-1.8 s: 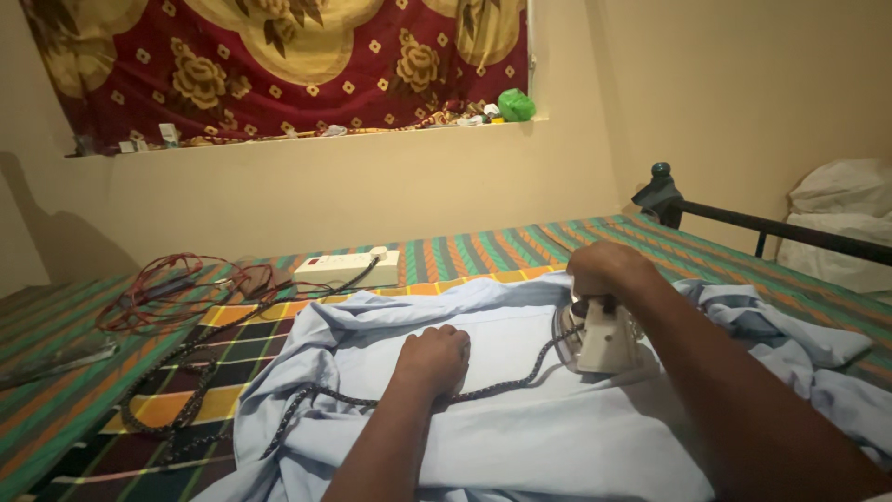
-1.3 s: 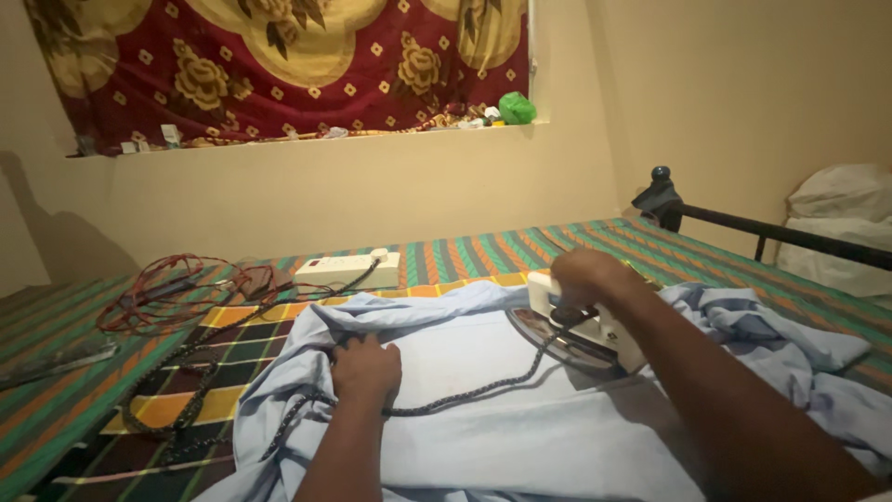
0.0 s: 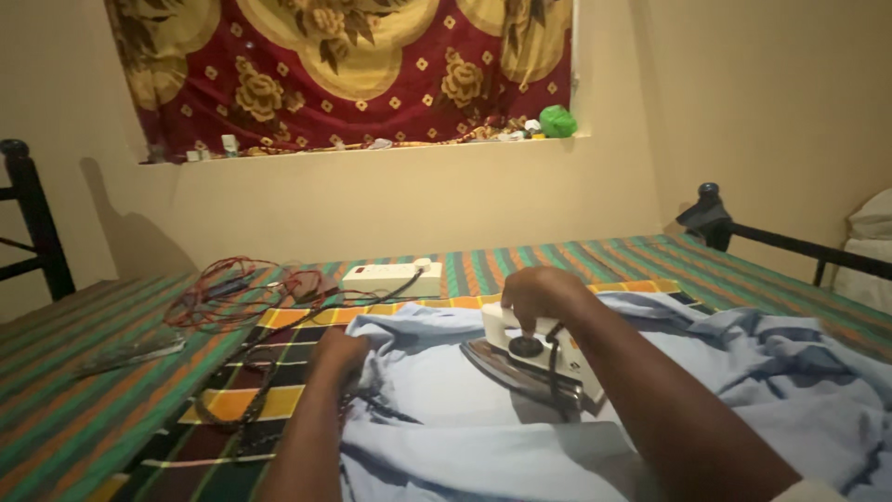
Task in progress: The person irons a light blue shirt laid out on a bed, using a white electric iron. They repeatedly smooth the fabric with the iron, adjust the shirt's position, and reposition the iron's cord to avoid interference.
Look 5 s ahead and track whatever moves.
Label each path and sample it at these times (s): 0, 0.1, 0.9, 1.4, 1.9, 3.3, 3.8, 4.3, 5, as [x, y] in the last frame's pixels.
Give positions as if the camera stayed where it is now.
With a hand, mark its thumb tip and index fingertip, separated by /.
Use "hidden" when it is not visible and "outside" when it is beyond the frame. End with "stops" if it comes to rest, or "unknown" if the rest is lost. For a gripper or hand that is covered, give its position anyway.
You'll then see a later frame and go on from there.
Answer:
white electric iron: [537, 363] [529, 379] [457, 368] [463, 389] [463, 375] [514, 365] [567, 367] [604, 364] [666, 360]
light blue shirt: [578, 425] [580, 437] [581, 397] [592, 391] [585, 396] [558, 435] stops
left hand: [378, 341]/[358, 350] [377, 333]/[372, 337] [373, 316]/[377, 323] [377, 309]/[376, 310] [369, 313]/[378, 302] [452, 367]/[436, 357] [456, 368]/[433, 350] [446, 376]/[447, 366] [466, 373]/[453, 368]
right hand: [534, 341]/[520, 318] [521, 350]/[518, 334] [445, 339]/[414, 315] [445, 365]/[410, 337] [448, 342]/[431, 318] [500, 318]/[501, 310] [552, 327]/[553, 308] [581, 331]/[587, 317] [662, 314]/[667, 305]

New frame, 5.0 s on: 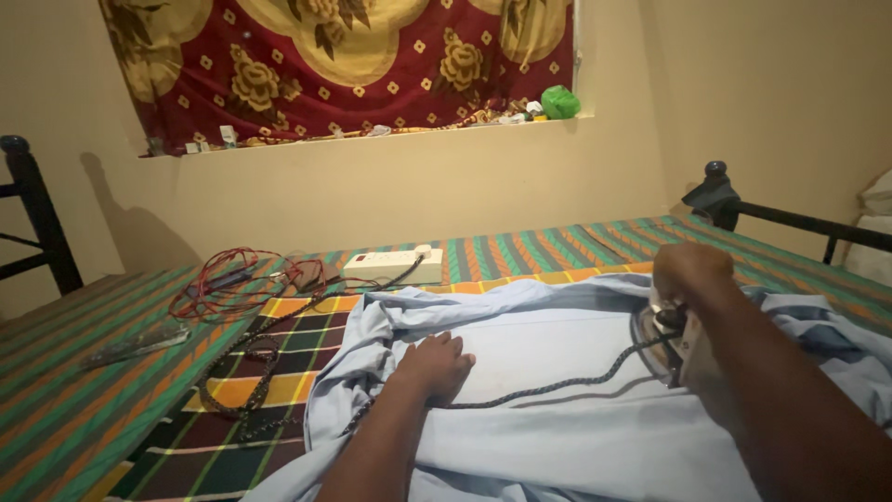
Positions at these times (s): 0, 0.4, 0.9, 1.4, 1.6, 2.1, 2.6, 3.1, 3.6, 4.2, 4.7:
white electric iron: [672, 342] [689, 343] [673, 355] [658, 349] [652, 351] [644, 351] [628, 352] [630, 352] [630, 360] [654, 360] [672, 355]
right hand: [667, 295]/[672, 286] [681, 291]/[691, 291] [672, 300]/[683, 313] [648, 295]/[673, 308] [652, 292]/[683, 306] [660, 304]/[684, 311] [621, 299]/[671, 319] [629, 298]/[654, 304] [623, 306]/[642, 317] [642, 311]/[655, 308] [678, 313]/[687, 302]

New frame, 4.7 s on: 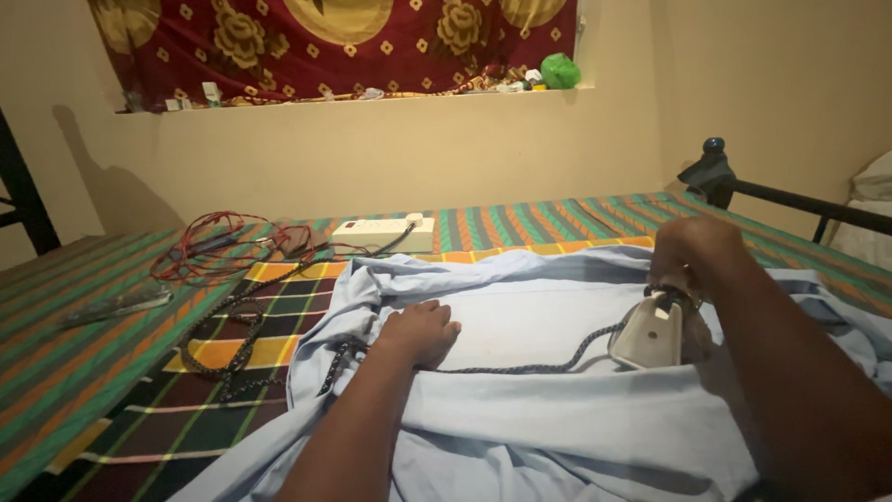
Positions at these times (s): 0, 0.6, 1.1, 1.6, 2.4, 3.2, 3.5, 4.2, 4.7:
white electric iron: [659, 328] [640, 326] [613, 320] [570, 318] [478, 325] [442, 336] [431, 329] [549, 328] [608, 324]
light blue shirt: [546, 386] [546, 386] [546, 386] [548, 385] [530, 383] [566, 347] [559, 357] [539, 384] [539, 384]
left hand: [455, 325]/[444, 321] [431, 322]/[423, 317] [403, 328]/[402, 321] [367, 291]/[350, 262] [362, 279]/[346, 278] [360, 276]/[353, 270] [365, 275]/[357, 267] [480, 327]/[462, 315] [484, 329]/[458, 302]
right hand: [669, 287]/[678, 277] [619, 283]/[623, 274] [588, 284]/[588, 268] [543, 285]/[551, 274] [446, 294]/[456, 285] [407, 313]/[415, 306] [409, 287]/[411, 280] [541, 298]/[538, 276] [583, 283]/[597, 272]

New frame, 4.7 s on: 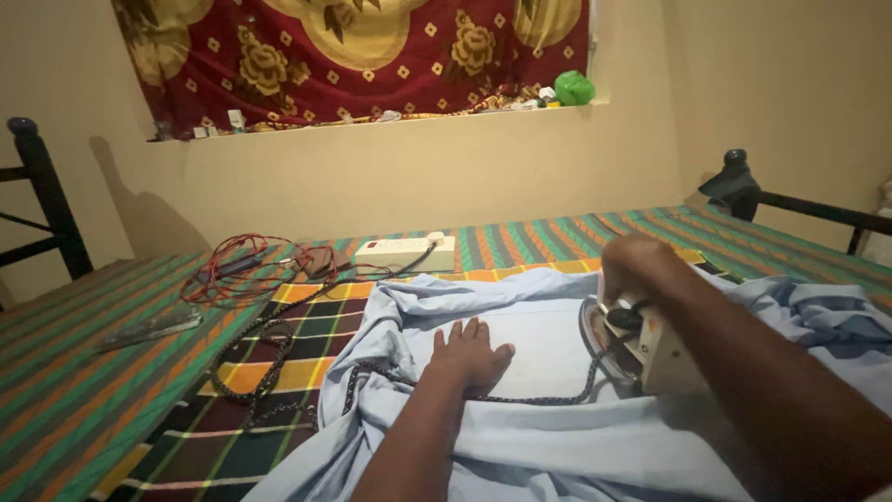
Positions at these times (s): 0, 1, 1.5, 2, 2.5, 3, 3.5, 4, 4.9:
white electric iron: [637, 340] [696, 337] [699, 338] [703, 339] [704, 336] [696, 343] [710, 336] [683, 324] [656, 329]
left hand: [510, 347]/[482, 320] [495, 342]/[480, 342] [496, 343]/[481, 344] [491, 338]/[480, 343] [484, 341]/[476, 345] [481, 342]/[475, 344] [480, 342]/[475, 340] [455, 346]/[448, 323] [464, 344]/[447, 328]
right hand: [608, 299]/[622, 287] [675, 275]/[693, 282] [689, 275]/[698, 286] [699, 278]/[711, 286] [707, 275]/[729, 284] [684, 282]/[706, 283] [688, 281]/[700, 281] [669, 279]/[670, 274] [654, 293]/[652, 290]

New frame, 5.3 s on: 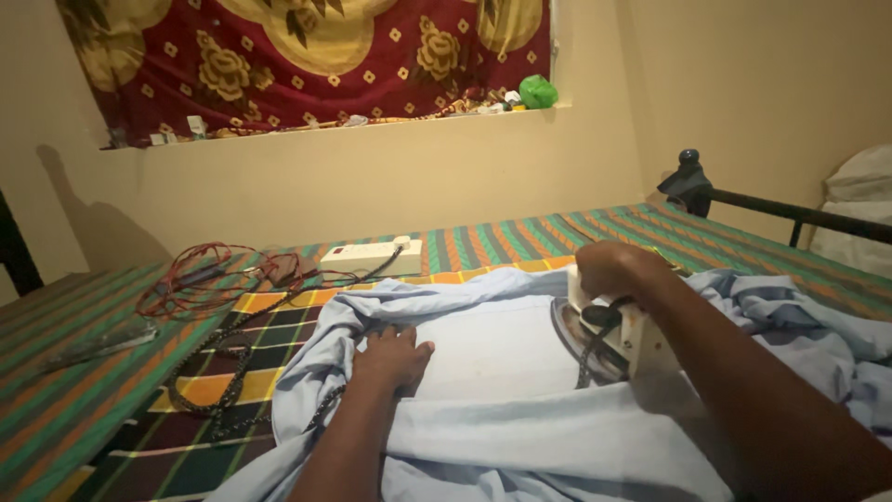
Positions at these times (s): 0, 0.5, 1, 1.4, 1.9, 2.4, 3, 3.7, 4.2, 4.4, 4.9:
white electric iron: [608, 329] [584, 331] [557, 327] [532, 322] [503, 324] [487, 340] [463, 332] [441, 343] [425, 347] [443, 356] [447, 356]
light blue shirt: [537, 402] [537, 402] [537, 402] [537, 402] [537, 402] [524, 401] [527, 399] [555, 376] [563, 375] [564, 375] [545, 398]
left hand: [429, 344]/[411, 329] [421, 343]/[403, 336] [409, 340]/[396, 340] [391, 361]/[386, 344] [377, 332]/[378, 317] [348, 318]/[315, 299] [352, 298]/[333, 297] [346, 298]/[342, 293] [351, 304]/[346, 295] [351, 305]/[345, 297] [355, 330]/[321, 315]
right hand: [596, 289]/[598, 284] [556, 301]/[550, 270] [530, 298]/[519, 273] [511, 292]/[497, 267] [484, 301]/[481, 278] [469, 307]/[456, 282] [440, 300]/[425, 281] [415, 309]/[397, 286] [399, 325]/[383, 295] [418, 332]/[401, 302] [428, 337]/[413, 305]

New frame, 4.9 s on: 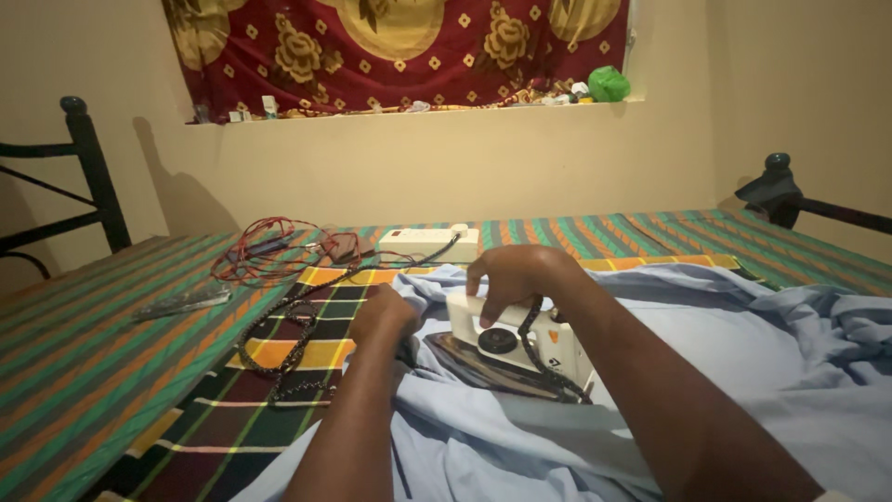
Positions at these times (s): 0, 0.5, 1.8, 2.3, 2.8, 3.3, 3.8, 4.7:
white electric iron: [510, 349] [515, 346] [504, 348] [520, 340] [502, 338] [544, 332] [605, 331] [754, 339]
light blue shirt: [606, 404] [616, 395] [593, 410] stops
left hand: [414, 313]/[381, 295] [411, 294]/[393, 296] [413, 271]/[402, 281] [412, 273]/[407, 280] [409, 267]/[405, 275] [455, 283]/[456, 275] [528, 338]/[495, 317] [517, 343]/[490, 350]
right hand: [492, 328]/[477, 294] [491, 314]/[495, 292] [482, 322]/[478, 302] [500, 299]/[502, 281] [479, 312]/[469, 284] [528, 299]/[536, 285] [590, 298]/[598, 280] [744, 292]/[761, 284]

